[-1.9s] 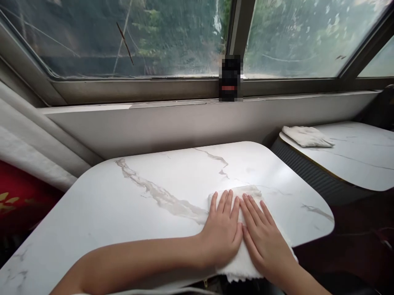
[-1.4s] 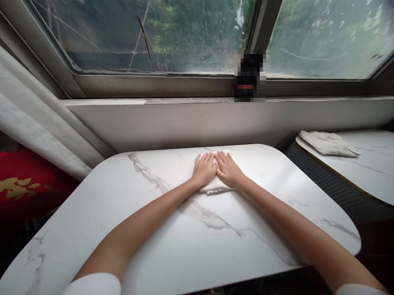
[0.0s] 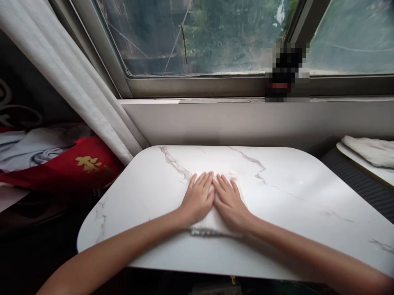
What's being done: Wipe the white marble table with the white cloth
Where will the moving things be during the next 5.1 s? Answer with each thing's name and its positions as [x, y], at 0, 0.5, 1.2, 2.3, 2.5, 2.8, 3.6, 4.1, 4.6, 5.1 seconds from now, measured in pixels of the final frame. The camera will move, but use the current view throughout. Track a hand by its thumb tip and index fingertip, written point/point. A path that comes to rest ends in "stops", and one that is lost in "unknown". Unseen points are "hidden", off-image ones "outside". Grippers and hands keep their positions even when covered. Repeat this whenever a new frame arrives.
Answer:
white folded cloth: [214, 205] [201, 157] [184, 238] [168, 170] [151, 200] [112, 231] [153, 160] [137, 195] [132, 230] [176, 158]
left hand: [213, 188]/[215, 174] [200, 147]/[200, 141] [182, 215]/[188, 194] [168, 160]/[172, 153] [151, 184]/[160, 171] [114, 212]/[126, 192] [151, 149]/[156, 144] [131, 184]/[140, 170] [129, 211]/[136, 191] [174, 146]/[178, 143]
right hand: [214, 198]/[211, 178] [202, 151]/[201, 143] [186, 234]/[181, 198] [167, 164]/[171, 153] [148, 192]/[157, 173] [107, 226]/[121, 196] [151, 153]/[156, 144] [131, 189]/[139, 170] [124, 222]/[136, 194] [175, 151]/[178, 142]

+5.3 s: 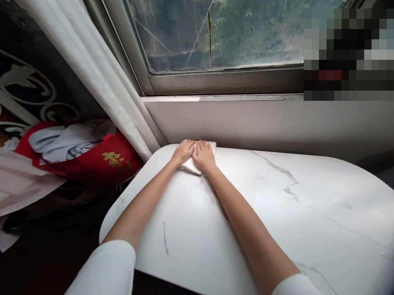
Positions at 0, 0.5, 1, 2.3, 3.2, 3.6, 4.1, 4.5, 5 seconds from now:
white folded cloth: [195, 159] [196, 220] [217, 218] [292, 280] [315, 198] outside [367, 203] [347, 179] outside
left hand: [193, 146]/[197, 142] [195, 199]/[200, 182] [216, 197]/[218, 182] [288, 262]/[280, 223] [312, 183]/[305, 168] outside [370, 191]/[353, 173] [349, 171]/[335, 157] outside
right hand: [195, 152]/[198, 142] [195, 211]/[197, 187] [218, 206]/[216, 185] [290, 264]/[280, 229] [313, 186]/[304, 170] outside [373, 193]/[354, 174] [353, 173]/[339, 160] outside

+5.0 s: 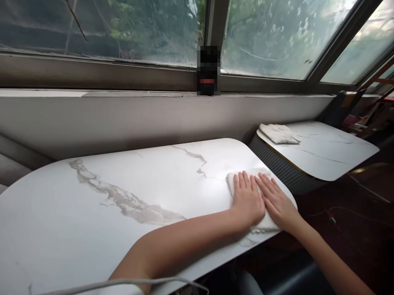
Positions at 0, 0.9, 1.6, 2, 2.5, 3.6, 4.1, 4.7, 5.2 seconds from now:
white folded cloth: [260, 201] [202, 155] [199, 247] [171, 178] [169, 162] [127, 172] [64, 186] outside [89, 179]
left hand: [261, 193]/[252, 175] [199, 148]/[197, 141] [196, 231]/[198, 202] [168, 163]/[168, 154] [163, 153]/[165, 146] [123, 158]/[130, 150] [59, 173]/[72, 161] outside [83, 165]/[92, 156]
right hand: [262, 193]/[254, 176] [204, 149]/[199, 141] [200, 243]/[187, 213] [170, 168]/[168, 156] [166, 155]/[166, 146] [122, 168]/[127, 151] [56, 183]/[65, 162] outside [80, 175]/[88, 158]

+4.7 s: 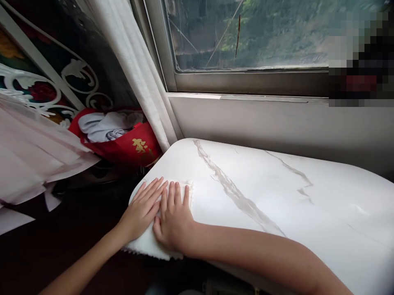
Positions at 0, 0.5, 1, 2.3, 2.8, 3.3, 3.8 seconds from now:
white folded cloth: [159, 220] [202, 154] [207, 173] [245, 161] [275, 259] [273, 183] [284, 180]
left hand: [159, 200]/[169, 184] [202, 144]/[206, 139] [206, 160]/[209, 152] [244, 152]/[245, 145] [274, 241]/[269, 212] [273, 168]/[273, 159] [284, 167]/[283, 157]
right hand: [154, 217]/[164, 189] [201, 150]/[206, 140] [207, 169]/[209, 155] [249, 154]/[246, 145] [274, 243]/[266, 212] [278, 171]/[272, 160] [288, 171]/[283, 158]

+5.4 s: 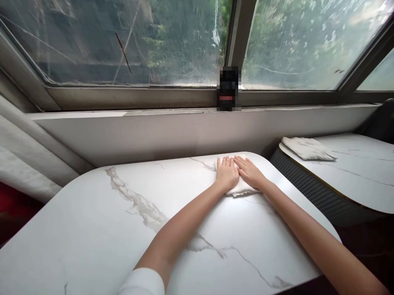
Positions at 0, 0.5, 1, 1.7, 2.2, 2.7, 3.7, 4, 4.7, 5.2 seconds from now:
white folded cloth: [239, 178] [300, 241] [264, 181] [270, 190] [259, 241] [219, 168] [209, 277] [196, 210] [185, 179] [156, 289]
left hand: [237, 167]/[232, 158] [297, 224]/[282, 199] [261, 170]/[256, 161] [267, 179]/[262, 168] [260, 222]/[256, 200] [218, 160]/[216, 152] [207, 253]/[212, 223] [191, 192]/[194, 179] [182, 167]/[185, 160] [159, 256]/[171, 226]
right hand: [239, 169]/[232, 159] [295, 222]/[281, 199] [263, 170]/[255, 161] [270, 180]/[263, 169] [261, 224]/[254, 199] [220, 160]/[217, 152] [210, 263]/[203, 226] [195, 195]/[193, 179] [184, 170]/[184, 160] outside/[163, 234]

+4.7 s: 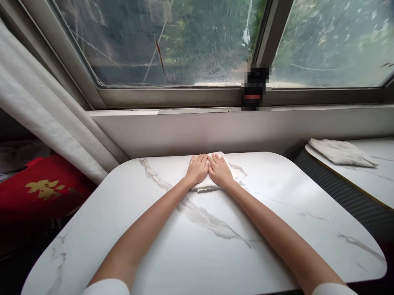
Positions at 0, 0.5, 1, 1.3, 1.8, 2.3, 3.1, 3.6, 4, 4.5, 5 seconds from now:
white folded cloth: [208, 174] [195, 263] [176, 189] [175, 169] [152, 215] [87, 256] [134, 177] [103, 286] [153, 196] [183, 171] [199, 256]
left hand: [207, 163]/[208, 157] [194, 237]/[203, 214] [175, 177]/[178, 168] [174, 157]/[178, 153] [154, 195]/[160, 182] [92, 229]/[105, 208] [135, 166]/[141, 159] [105, 255]/[116, 223] [153, 182]/[158, 172] [182, 160]/[185, 155] [196, 232]/[194, 205]
right hand: [209, 166]/[208, 157] [202, 273]/[197, 219] [176, 182]/[177, 168] [175, 160]/[176, 152] [151, 203]/[156, 183] [78, 246]/[97, 210] [131, 172]/[139, 159] [97, 275]/[105, 233] [152, 185]/[155, 171] [183, 164]/[184, 154] [198, 239]/[190, 211]

